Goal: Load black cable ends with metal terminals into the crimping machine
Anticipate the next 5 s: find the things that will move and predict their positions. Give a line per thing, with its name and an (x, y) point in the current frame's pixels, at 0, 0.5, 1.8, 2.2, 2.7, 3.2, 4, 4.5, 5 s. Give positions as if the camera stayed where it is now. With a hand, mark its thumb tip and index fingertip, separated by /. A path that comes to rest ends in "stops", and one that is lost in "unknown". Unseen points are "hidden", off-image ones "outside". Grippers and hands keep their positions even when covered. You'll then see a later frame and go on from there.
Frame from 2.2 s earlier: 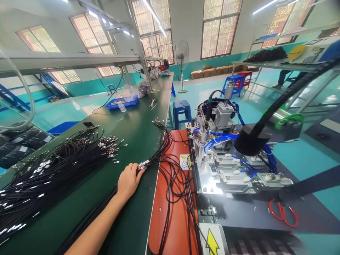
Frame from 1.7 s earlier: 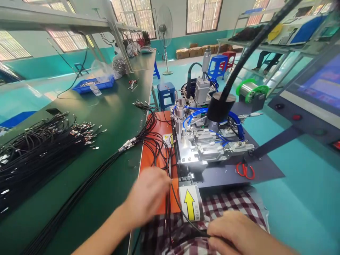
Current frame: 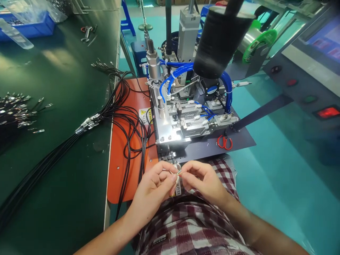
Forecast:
black cable with stripped end: (177, 174) (177, 175) (174, 166) (177, 164) (173, 154) stops
left hand: (180, 175)/(178, 176) (178, 175)/(176, 176) (177, 164)/(173, 170) (178, 165)/(178, 168) (167, 160)/(172, 156) (166, 161)/(173, 156) (164, 161)/(172, 155) stops
right hand: (181, 173)/(182, 178) (180, 171)/(181, 175) (177, 166)/(177, 170) (177, 161)/(181, 169) (177, 151)/(181, 157) stops

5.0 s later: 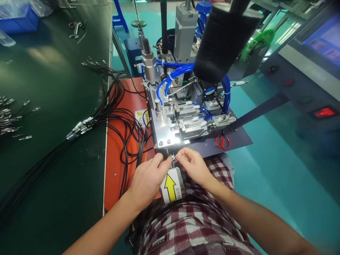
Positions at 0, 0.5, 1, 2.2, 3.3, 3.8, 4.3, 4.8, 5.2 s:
left hand: (163, 165)/(169, 158) (160, 165)/(169, 159) (160, 167)/(169, 160) (163, 165)/(169, 162) (157, 177)/(165, 161) (161, 178)/(165, 162) (162, 175)/(170, 159) (165, 171)/(170, 159) (165, 170)/(170, 158)

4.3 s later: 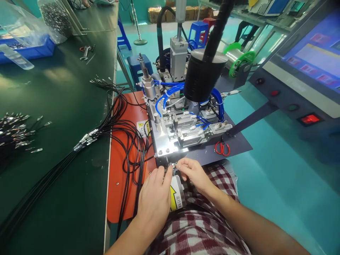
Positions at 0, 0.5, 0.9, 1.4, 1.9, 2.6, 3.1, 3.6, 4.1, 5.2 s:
black cable with stripped end: (173, 166) (172, 166) (172, 166) (169, 167) (165, 168) (159, 170) hidden hidden hidden hidden
left hand: (163, 183)/(170, 167) (166, 180)/(171, 167) (166, 178)/(171, 167) (158, 190)/(159, 173) (146, 195)/(149, 177) (145, 195)/(148, 178) (147, 178)/(146, 165) (110, 197)/(108, 191) (136, 175)/(127, 173) (128, 195)/(129, 192)
right hand: (177, 163)/(178, 169) (174, 160)/(176, 168) (174, 159)/(177, 168) (174, 161)/(178, 170) (175, 160)/(177, 169) (193, 160)/(189, 165) (199, 170)/(197, 173) (188, 201)/(190, 210) (140, 227)/(137, 229) unknown

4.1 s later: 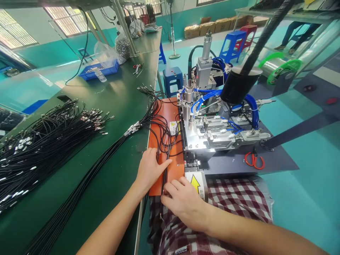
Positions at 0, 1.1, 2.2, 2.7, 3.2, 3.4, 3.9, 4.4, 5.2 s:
black cable with stripped end: (164, 181) hidden (182, 162) (185, 164) (202, 164) (200, 165) stops
left hand: (168, 160)/(161, 157) (164, 170)/(163, 170) (215, 189)/(212, 187) (209, 190)/(213, 197) (202, 166)/(203, 175) (202, 167)/(203, 170) (202, 165)/(199, 169) stops

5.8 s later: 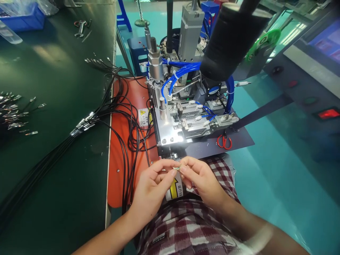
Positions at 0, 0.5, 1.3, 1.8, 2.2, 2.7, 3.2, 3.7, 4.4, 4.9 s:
black cable with stripped end: (177, 169) (178, 171) (177, 171) (174, 162) (175, 156) (177, 167) (176, 168) (176, 169) (176, 168) (178, 171)
left hand: (179, 171)/(180, 168) (179, 172)/(177, 176) (181, 170)/(174, 176) (170, 164)/(172, 166) (169, 161)/(175, 159) (177, 172)/(179, 178) (177, 170)/(178, 182) (178, 170)/(176, 182) (177, 169)/(177, 179) (178, 175)/(183, 163)
right hand: (179, 165)/(182, 174) (180, 169)/(183, 177) (179, 170)/(183, 178) (179, 157)/(183, 163) (179, 153)/(182, 159) (179, 167)/(182, 172) (181, 164)/(181, 171) (177, 170)/(180, 173) (178, 167)/(179, 171) (180, 168)/(182, 173)

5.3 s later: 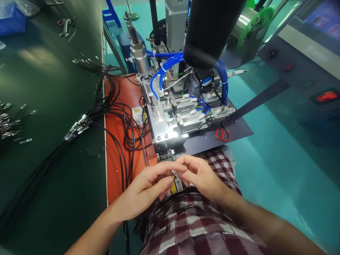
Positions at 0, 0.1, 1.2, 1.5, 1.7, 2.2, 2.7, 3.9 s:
left hand: (173, 178)/(184, 171) (173, 179)/(182, 171) (171, 168)/(168, 173) (170, 168)/(167, 174) (171, 168)/(168, 174) (173, 171)/(170, 174) (171, 169)/(168, 174) (172, 169)/(168, 174)
right hand: (175, 169)/(178, 174) (175, 169)/(177, 174) (173, 174)/(173, 178) (170, 175)/(171, 179) (172, 168)/(174, 172) (174, 169)/(177, 176) (172, 168)/(175, 174) (171, 165)/(174, 171)

